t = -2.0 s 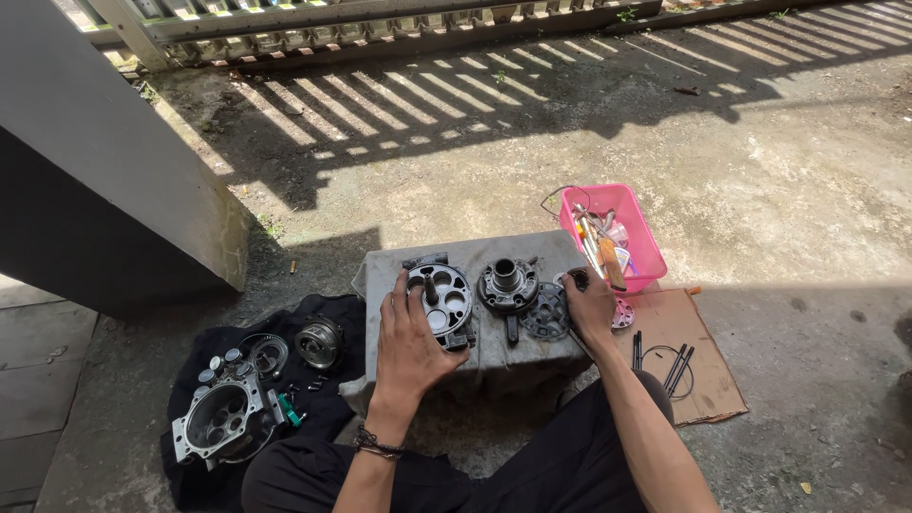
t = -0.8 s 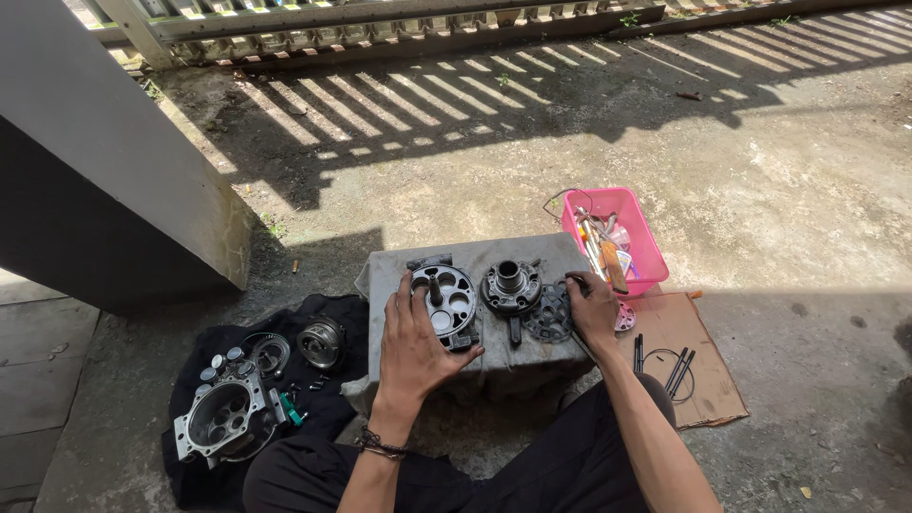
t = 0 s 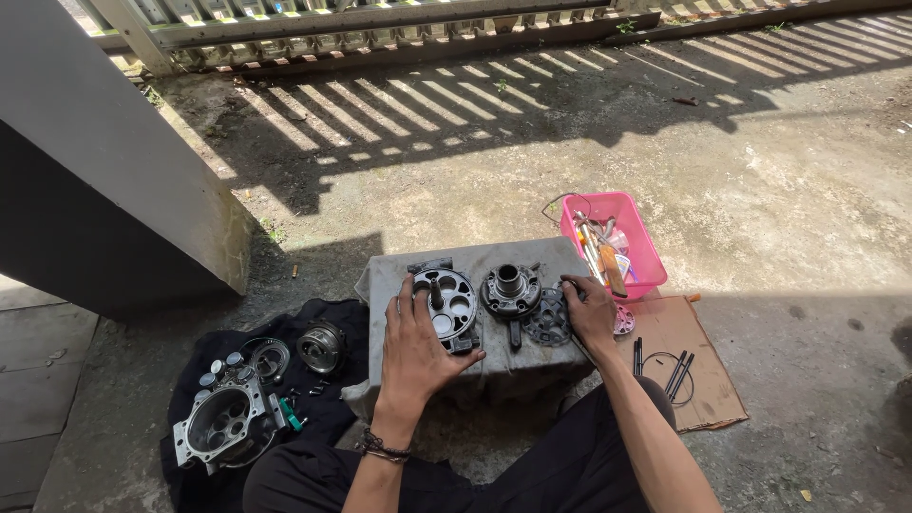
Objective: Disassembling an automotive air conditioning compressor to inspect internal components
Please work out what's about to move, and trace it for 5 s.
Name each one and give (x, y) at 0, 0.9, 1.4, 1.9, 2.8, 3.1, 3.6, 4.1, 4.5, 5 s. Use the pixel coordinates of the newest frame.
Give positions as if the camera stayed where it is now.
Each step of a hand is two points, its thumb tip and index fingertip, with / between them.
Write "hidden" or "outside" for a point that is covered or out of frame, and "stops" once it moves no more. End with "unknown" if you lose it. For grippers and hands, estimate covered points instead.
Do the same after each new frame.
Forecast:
metal compressor body with shaft: (443, 308) (443, 307) (434, 308) (419, 311) (421, 312) (423, 314) (423, 313) (418, 313) (423, 309) (435, 303)
L-shaped metal wrench: (584, 346) (584, 346) (584, 346) (586, 348) (596, 338) (601, 336) (608, 331) (622, 324) (612, 311) (516, 278)
left hand: (484, 353)/(428, 292) (485, 350)/(427, 293) (462, 357)/(410, 294) (445, 348)/(400, 298) (448, 351)/(404, 300) (452, 357)/(407, 299) (449, 356)/(403, 299) (443, 354)/(400, 302) (445, 350)/(402, 296) (451, 338)/(419, 282)
right hand: (564, 284)/(561, 278) (566, 284)/(567, 280) (590, 293)/(604, 272) (572, 340)/(583, 340) (583, 332)/(595, 334) (596, 336)/(605, 335) (618, 339)/(626, 342) (642, 336)/(648, 340) (646, 341)/(654, 344) (519, 324)/(514, 349)

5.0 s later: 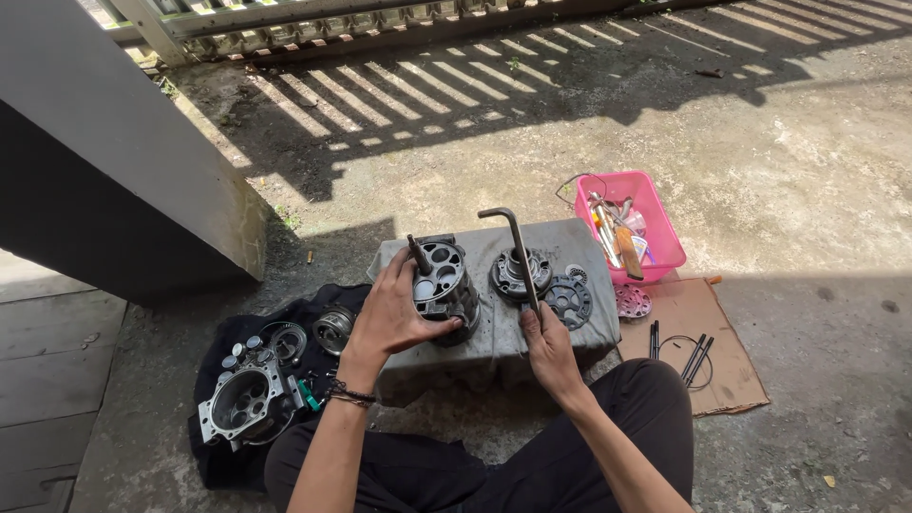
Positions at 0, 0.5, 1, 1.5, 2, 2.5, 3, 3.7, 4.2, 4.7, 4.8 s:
metal compressor body with shaft: (442, 286) (447, 297) (445, 300) (461, 302) (473, 308) (469, 318) (430, 305) (425, 307) stops
L-shaped metal wrench: (523, 261) (514, 257) (512, 259) (531, 256) (551, 252) (544, 243) (506, 219) (473, 230) (450, 231) (456, 220) (457, 228)
left hand: (458, 321)/(426, 266) (472, 351)/(433, 279) (411, 312)/(410, 301) (422, 278)/(423, 295) (447, 278)/(450, 290) (429, 302)/(425, 294) (411, 285)/(371, 280) (415, 290)/(378, 280) (424, 285)/(383, 284) (426, 283)/(391, 285) (426, 283)/(392, 285)
right hand: (526, 306)/(522, 331) (471, 299)/(490, 307) (469, 298)/(494, 298) (488, 304)/(513, 298) (508, 310)/(530, 297) (515, 312)/(525, 296) (480, 286)/(498, 278) (483, 283)/(498, 281) (427, 297)/(453, 276) (445, 303)/(458, 282) (443, 301)/(455, 283)

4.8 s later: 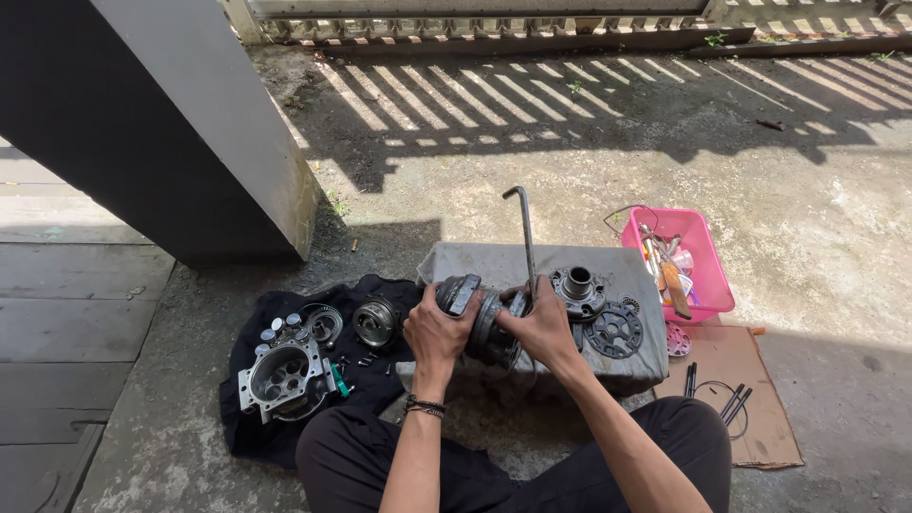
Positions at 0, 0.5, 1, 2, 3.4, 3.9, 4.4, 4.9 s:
metal compressor body with shaft: (475, 319) (485, 313) (474, 322) (477, 286) (486, 290) (490, 291) (489, 289) (486, 297)
L-shaped metal wrench: (529, 242) (541, 253) (553, 271) (548, 272) (557, 372) (564, 372) (589, 363) (582, 370)
left hand: (484, 292)/(445, 288) (485, 290)/(443, 281) (475, 297)/(439, 282) (513, 294)/(496, 252) (515, 305)/(517, 274) (520, 308)/(522, 279) (524, 313)/(521, 280) (519, 321)/(513, 282)
right hand: (501, 312)/(515, 296) (572, 284)/(580, 313) (533, 311)/(546, 336) (511, 310)/(528, 310) (581, 424)/(589, 444) (587, 427)/(596, 452) (612, 435)/(616, 455) (596, 426)/(602, 447)

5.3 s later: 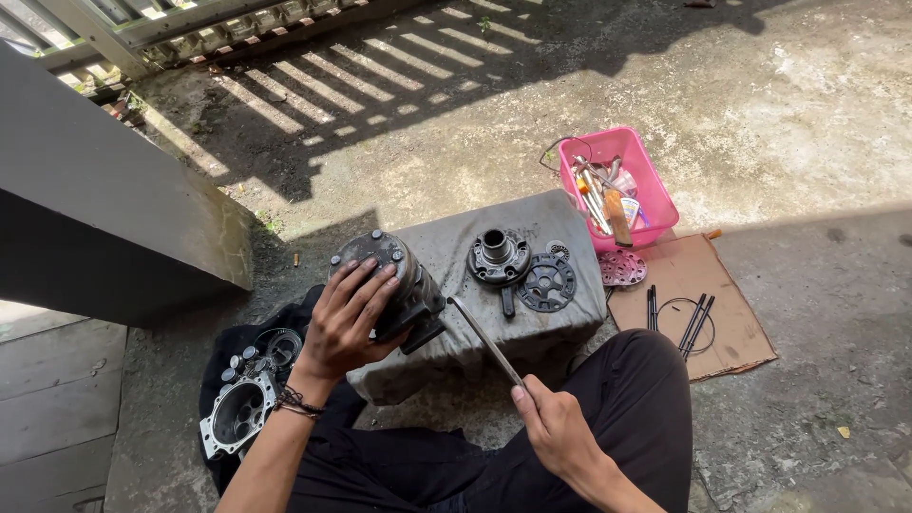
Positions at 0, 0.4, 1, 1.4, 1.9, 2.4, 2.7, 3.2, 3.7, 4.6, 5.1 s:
metal compressor body with shaft: (388, 289) (389, 292) (390, 296) (389, 297) (394, 293) (391, 293) (386, 290) (380, 297) (380, 301) (385, 307) (382, 309)
L-shaped metal wrench: (487, 342) (481, 339) (505, 325) (490, 324) (490, 334) (484, 313) (472, 304) (462, 289) (457, 300) (473, 313) (468, 297)
left hand: (407, 322)/(397, 278) (404, 329)/(392, 282) (409, 328)/(400, 286) (409, 330)/(400, 287) (407, 340)/(405, 285) (391, 340)/(398, 284) (381, 336)/(387, 274) (372, 334)/(379, 276) (378, 336)/(382, 286) (378, 341)/(384, 295) (375, 347)/(378, 304)
right hand: (517, 390)/(528, 414) (510, 384)/(521, 408) (526, 384)/(533, 395) (518, 377)/(530, 395) (519, 379)/(526, 403) (510, 357)/(512, 385) (497, 346)/(510, 379) (492, 332)/(499, 366) (492, 327)/(498, 360) (506, 349)/(512, 372) (501, 329)/(513, 355)

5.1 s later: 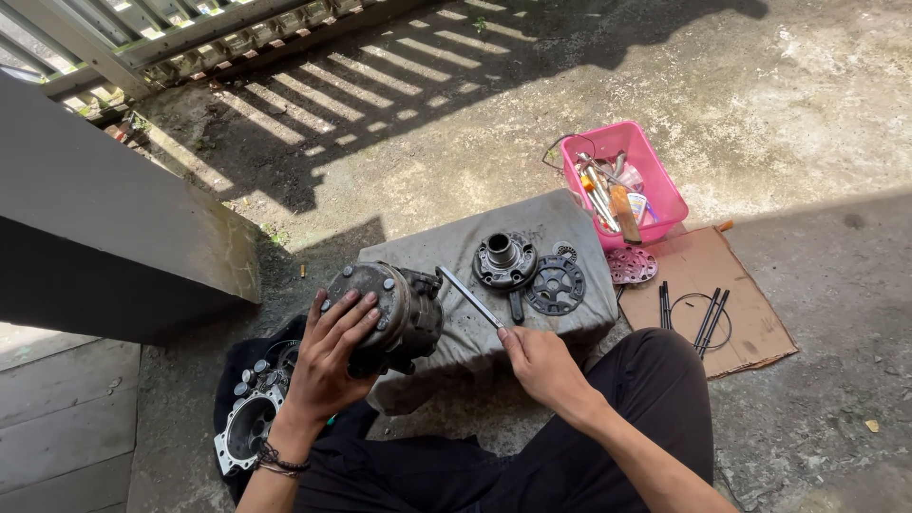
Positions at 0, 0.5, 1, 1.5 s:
L-shaped metal wrench: (472, 299) (477, 275) (500, 270) (486, 290)

